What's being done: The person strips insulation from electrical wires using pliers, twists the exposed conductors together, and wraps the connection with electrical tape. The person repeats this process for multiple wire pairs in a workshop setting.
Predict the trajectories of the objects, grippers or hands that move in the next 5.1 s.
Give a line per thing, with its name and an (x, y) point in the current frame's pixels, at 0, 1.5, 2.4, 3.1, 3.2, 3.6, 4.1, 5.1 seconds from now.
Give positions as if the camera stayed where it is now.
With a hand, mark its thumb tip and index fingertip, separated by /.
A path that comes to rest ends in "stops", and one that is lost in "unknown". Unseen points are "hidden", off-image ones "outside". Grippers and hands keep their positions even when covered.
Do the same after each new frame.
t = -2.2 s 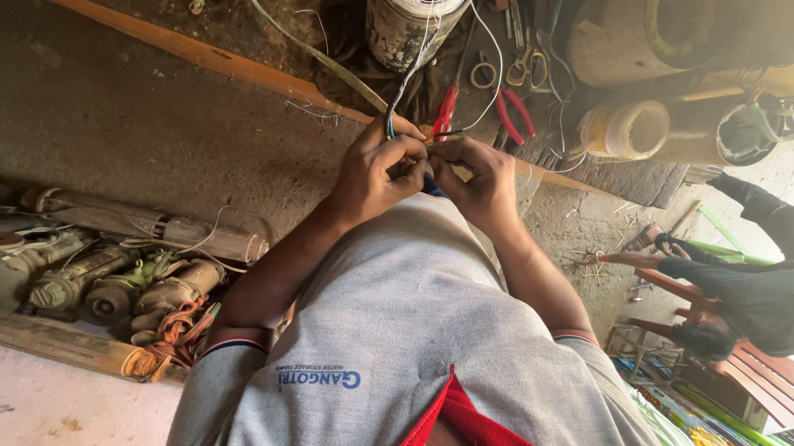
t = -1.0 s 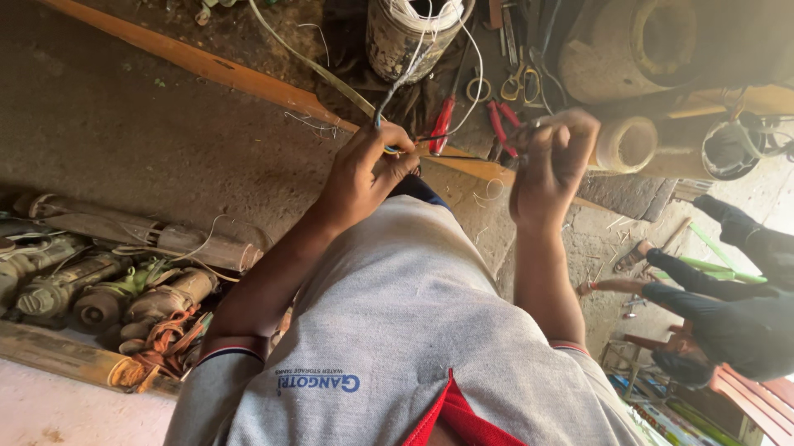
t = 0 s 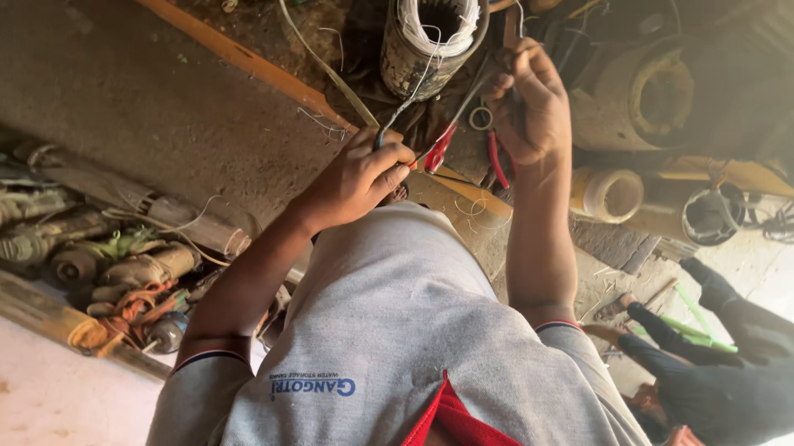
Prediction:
cable with spliced coloured and white wires: (382, 134) (378, 112) (394, 122) (398, 114) (403, 118) (394, 122) stops
strip of black insulating tape: (516, 109) hidden (414, 121) (417, 184) (427, 123) (424, 115) (418, 207) (434, 192)
left hand: (406, 173)/(404, 162) (408, 153)/(410, 141) (423, 156)/(418, 135) (419, 157)/(411, 146) (423, 156)/(422, 141) (425, 161)/(423, 137) (426, 161)/(422, 148) (432, 166)/(424, 154)
right hand: (525, 55)/(522, 47) (446, 149)/(448, 141) (435, 119)/(431, 103) (425, 143)/(420, 142) (441, 119)/(435, 106) (441, 121)/(438, 101) (421, 163)/(419, 161) (430, 157)/(426, 154)

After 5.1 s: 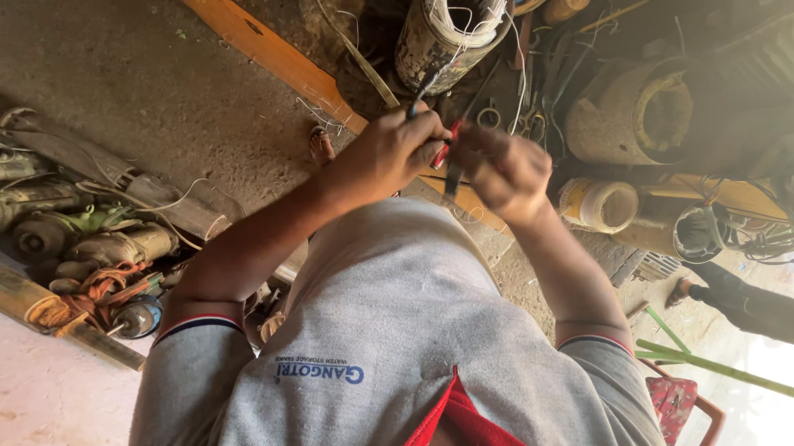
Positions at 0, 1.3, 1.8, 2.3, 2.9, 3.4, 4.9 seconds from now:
strip of black insulating tape: (453, 177) (455, 90) (448, 188) (449, 91) (443, 151) (451, 110) (450, 95)
left hand: (449, 153)/(441, 140) (447, 151)/(450, 123) (446, 142)/(445, 129) (439, 150)/(431, 120) (439, 155)/(441, 145) (436, 150)/(434, 126) (436, 152)/(438, 117)
right hand: (452, 141)/(450, 137) (459, 99)/(466, 89) (451, 148)/(440, 151) (446, 97)/(453, 84) (456, 157)/(442, 153) (457, 101)/(459, 87) (459, 96)/(455, 80)

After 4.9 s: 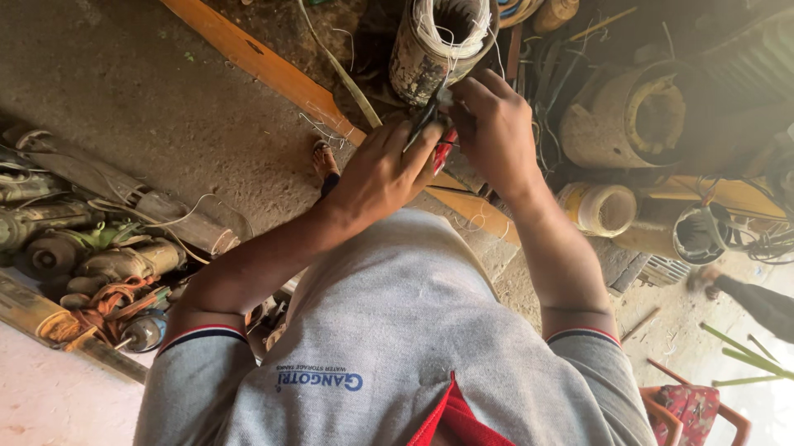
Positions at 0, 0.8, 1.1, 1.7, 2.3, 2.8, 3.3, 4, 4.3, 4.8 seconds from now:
cable with spliced coloured and white wires: (419, 121) (412, 114) (420, 119) (404, 110) (418, 120) (404, 113) (414, 114) (409, 110) (418, 118) (412, 116)
strip of black insulating tape: (444, 102) (447, 135) (444, 111) (437, 150) (444, 112) (435, 154) (449, 126) (437, 155) (454, 134) (437, 149)
left hand: (433, 157)/(434, 124) (429, 153)/(433, 132) (440, 159)/(433, 133) (431, 146)/(435, 136) (437, 155)/(431, 121) (435, 156)/(433, 148) (430, 156)/(434, 134) (430, 158)/(433, 149) (432, 163)/(437, 143) (439, 172)/(437, 158)
right hand: (454, 103)/(449, 87) (465, 137)/(460, 121) (454, 98)/(455, 87) (443, 154)/(436, 160) (463, 104)/(447, 85) (450, 173)/(441, 157) (476, 125)/(460, 114) (446, 154)/(435, 160) (468, 127)/(457, 113) (470, 151)/(461, 126)

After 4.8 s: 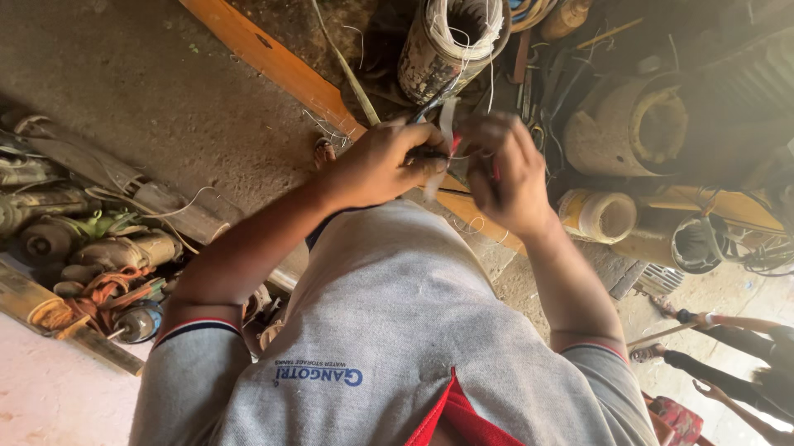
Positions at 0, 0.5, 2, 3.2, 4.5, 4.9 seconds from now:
strip of black insulating tape: (443, 149) (456, 138) (454, 159) (449, 131) hidden hidden
translucent tape backing strip: (437, 176) (464, 155) (462, 197) (456, 124) (431, 231) (418, 248)
left hand: (444, 171)/(442, 158) (441, 160)/(442, 138) (436, 157)/(437, 146) (447, 160)/(438, 141) (425, 142)/(429, 139) (434, 151)/(434, 143)
right hand: (475, 151)/(467, 126) (471, 125)/(465, 107) (450, 154)/(457, 149) (464, 124)/(463, 108) (435, 204)/(432, 197) (447, 162)/(442, 156)

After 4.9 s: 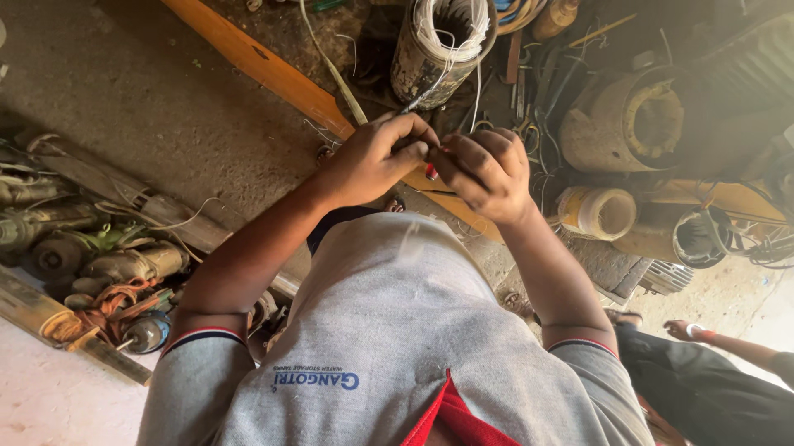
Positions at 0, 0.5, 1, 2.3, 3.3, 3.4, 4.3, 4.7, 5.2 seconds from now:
cable with spliced coloured and white wires: (408, 109) (415, 121) (405, 110) (417, 117) (411, 112) (415, 111) (398, 89) (385, 107) (366, 86)
left hand: (429, 152)/(429, 145) (439, 157)/(436, 135) (425, 147)/(425, 138) (426, 160)/(429, 157) (428, 136)/(434, 143) (434, 139)/(432, 131) (413, 122)/(422, 109) (414, 149)/(412, 134) (402, 118)/(398, 107)
right hand: (443, 163)/(437, 157) (456, 132)/(444, 114) (448, 161)/(450, 160) (436, 166)/(440, 160) (436, 158)/(431, 157) (439, 156)/(436, 160) (448, 152)/(444, 127) (477, 118)/(476, 112) (481, 138)/(480, 120)

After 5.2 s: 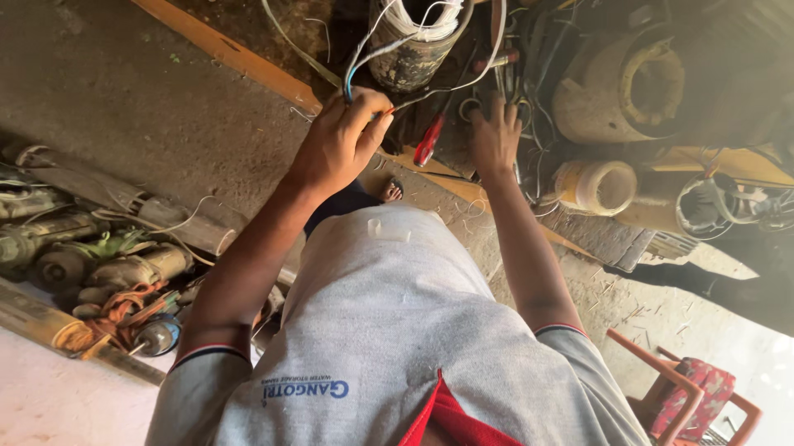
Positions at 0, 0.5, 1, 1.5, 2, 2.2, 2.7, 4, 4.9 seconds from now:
cable with spliced coloured and white wires: (350, 89) (372, 109) (376, 113) (370, 101) (384, 126) (381, 127) (380, 110) (387, 114) (373, 109)
roll of black electrical tape: (470, 110) (431, 150) (446, 186) (547, 148) (425, 151) (418, 154) (413, 168) (429, 135) (399, 130)
left hand: (389, 119)/(384, 109) (418, 148)/(411, 128) (413, 162)/(403, 148) (404, 150)/(401, 140) (411, 141)/(416, 100) (411, 143)/(415, 114) (417, 159)/(418, 143) (418, 157)/(412, 143) (414, 145)/(388, 154)
right hand: (475, 128)/(473, 110) (430, 170)/(433, 168) (454, 201)/(447, 193) (579, 169)/(558, 138) (423, 167)/(428, 153) (418, 168)/(423, 157) (426, 207)/(429, 178) (448, 161)/(458, 158) (436, 193)/(449, 191)

